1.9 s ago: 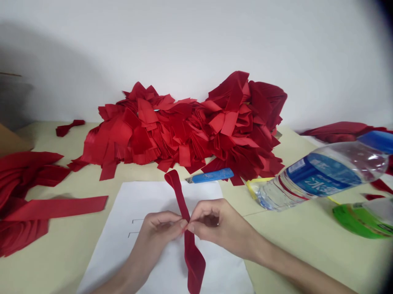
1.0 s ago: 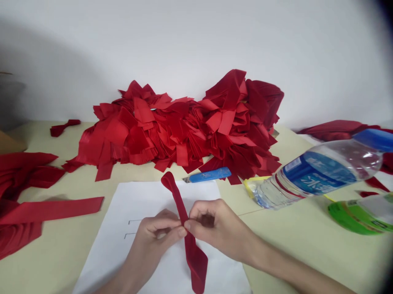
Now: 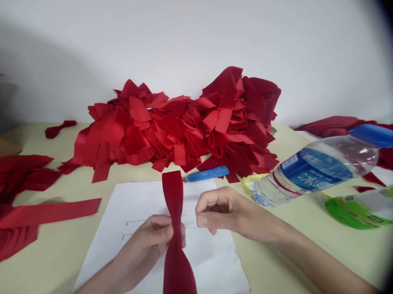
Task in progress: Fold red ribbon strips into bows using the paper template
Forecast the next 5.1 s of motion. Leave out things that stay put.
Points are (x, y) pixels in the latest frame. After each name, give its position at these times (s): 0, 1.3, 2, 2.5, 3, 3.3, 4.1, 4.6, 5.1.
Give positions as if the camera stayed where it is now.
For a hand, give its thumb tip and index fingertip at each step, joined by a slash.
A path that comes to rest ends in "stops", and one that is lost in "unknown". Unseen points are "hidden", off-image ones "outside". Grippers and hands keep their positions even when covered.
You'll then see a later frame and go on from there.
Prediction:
dark red ribbon bow: (176, 229) (184, 231) (225, 275) (193, 245) (184, 228) (185, 228) (199, 254) outside (193, 236)
thin red thread: (190, 224) (198, 237) hidden hidden (198, 225) (201, 224) hidden hidden hidden
left hand: (177, 224)/(180, 236) (184, 223)/(184, 237) outside (199, 237)/(192, 246) (185, 219)/(190, 229) (186, 218)/(195, 226) (201, 246)/(202, 241) outside/(211, 293) (197, 230)/(196, 231)
right hand: (195, 223)/(201, 228) (206, 236)/(208, 250) (204, 272)/(205, 283) (210, 257)/(202, 261) (212, 220)/(206, 232) (216, 214)/(215, 230) (204, 246)/(200, 254) (210, 267)/(205, 268) (205, 226)/(206, 237)

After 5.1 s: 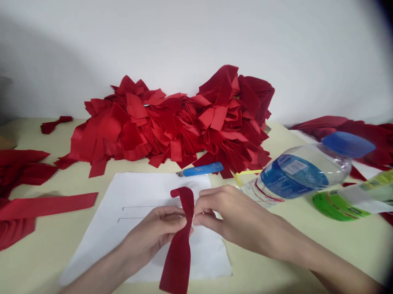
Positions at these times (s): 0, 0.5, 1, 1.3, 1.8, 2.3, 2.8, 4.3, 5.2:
dark red ribbon bow: (187, 225) (190, 233) (193, 239) (176, 215) (170, 208) (164, 202) (157, 197) (152, 194) (153, 191)
blue utility knife: (201, 170) (201, 170) (201, 170) (201, 170) (197, 170) (193, 173) (202, 171) (199, 214) (197, 198)
left hand: (190, 220)/(189, 221) (192, 228)/(191, 229) (193, 234)/(196, 236) (177, 210)/(177, 217) (174, 201)/(174, 203) (166, 195)/(169, 201) (161, 191)/(163, 197) (154, 187)/(159, 186) (157, 183)/(158, 190)
right hand: (197, 215)/(198, 226) (195, 216)/(197, 224) (196, 222)/(198, 229) (202, 206)/(202, 209) (202, 173)/(194, 164) (191, 180)/(192, 171) (198, 172)/(197, 165) (188, 201)/(198, 209) (197, 200)/(201, 206)

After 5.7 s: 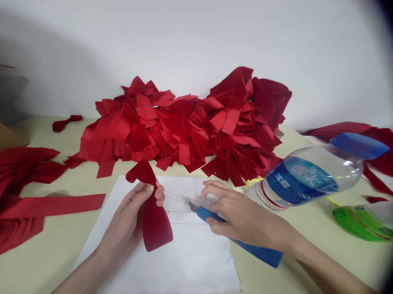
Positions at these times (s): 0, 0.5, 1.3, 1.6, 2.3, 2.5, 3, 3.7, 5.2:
dark red ribbon bow: (152, 193) (150, 190) (155, 191) (154, 190) (153, 190) (152, 190) (159, 197) (149, 190) (171, 206)
blue utility knife: (230, 232) (235, 252) (213, 203) (205, 198) (214, 196) (214, 190) (203, 193) (201, 195) (217, 181)
thin red thread: (177, 199) (183, 197) (178, 198) (175, 194) (171, 195) (170, 195) (171, 196) hidden (182, 210)
left hand: (155, 184)/(155, 188) (155, 182)/(153, 189) (161, 183)/(161, 192) (160, 182)/(160, 192) (159, 182)/(159, 190) (159, 181)/(158, 192) (164, 188)/(164, 195) (153, 185)/(155, 182) (174, 199)/(177, 210)
right hand: (210, 220)/(212, 223) (218, 244)/(222, 240) (201, 211)/(201, 206) (198, 204)/(195, 204) (189, 201)/(193, 195) (189, 199)/(192, 197) (182, 202)/(186, 198) (186, 205)/(193, 207) (181, 198)/(184, 207)

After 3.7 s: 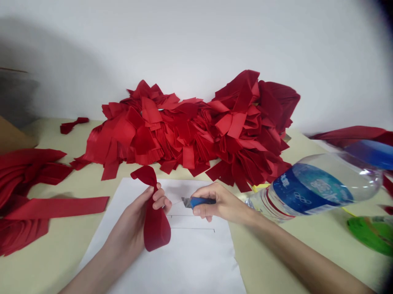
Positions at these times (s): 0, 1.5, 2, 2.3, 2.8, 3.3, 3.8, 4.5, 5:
dark red ribbon bow: (154, 194) (176, 212) (186, 251) (234, 284) (180, 218) (179, 219) (187, 254) (242, 284) (184, 222)
blue utility knife: (207, 202) (224, 187) stops
thin red thread: hidden (187, 217) (196, 254) (192, 239) (188, 222) (190, 217) hidden hidden (192, 219)
left hand: (157, 190)/(160, 186) (178, 205)/(182, 217) (188, 238)/(200, 237) outside/(189, 284) (183, 211)/(177, 214) (181, 213)/(182, 218) (189, 241)/(192, 241) outside (184, 215)/(178, 219)
right hand: (191, 211)/(197, 213) (186, 204)/(190, 214) (197, 245)/(194, 245) (202, 289)/(197, 292) (205, 230)/(200, 238) (205, 222)/(208, 225) (201, 248)/(200, 242) outside/(190, 274) (205, 216)/(201, 220)

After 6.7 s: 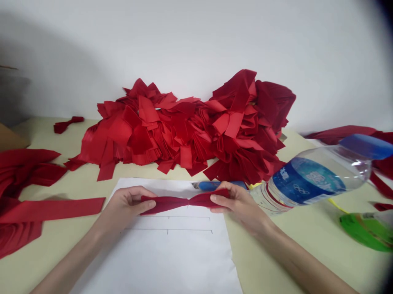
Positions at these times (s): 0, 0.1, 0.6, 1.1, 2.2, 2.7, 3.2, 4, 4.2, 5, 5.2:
dark red ribbon bow: (188, 201) (186, 202) (178, 212) (178, 213) (195, 252) (194, 252) (193, 248) (193, 251) (193, 248) (200, 224) (194, 214)
left hand: (159, 201)/(156, 199) (156, 201)/(155, 198) (166, 211)/(171, 199) (179, 218)/(179, 226) (190, 251)/(191, 262) (186, 249)/(196, 256) (185, 250)/(191, 248) (193, 247)/(185, 269) (189, 242)/(182, 258) (170, 236)/(173, 228) (160, 216)/(161, 210)
right hand: (212, 195)/(213, 194) (210, 197)/(213, 196) (207, 201)/(209, 202) (201, 211)/(201, 201) (199, 249)/(198, 239) (196, 240)/(197, 248) (200, 222)/(196, 229) (199, 248)/(202, 254) (200, 241)/(190, 225) (216, 221)/(214, 217) (217, 213)/(215, 211)

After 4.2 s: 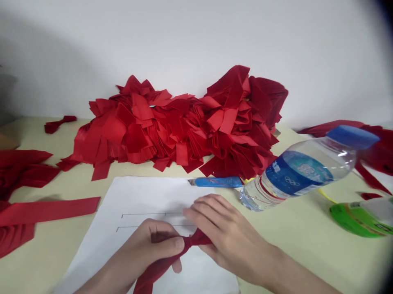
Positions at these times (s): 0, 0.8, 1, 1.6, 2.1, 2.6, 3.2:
dark red ribbon bow: (189, 242) (195, 219) (189, 210) (183, 215) (182, 217) (177, 223) (176, 200)
left hand: (184, 236)/(177, 252) (166, 232)/(169, 224) (155, 213)/(156, 206) (157, 205)/(156, 204) (151, 194)/(149, 180) (179, 231)/(176, 242) (153, 203)/(154, 192)
right hand: (195, 235)/(185, 220) (211, 216)/(209, 211) (212, 207)/(210, 206) (189, 217)/(186, 217) (187, 219)/(183, 222) (182, 224)/(191, 215) (200, 201)/(200, 193)

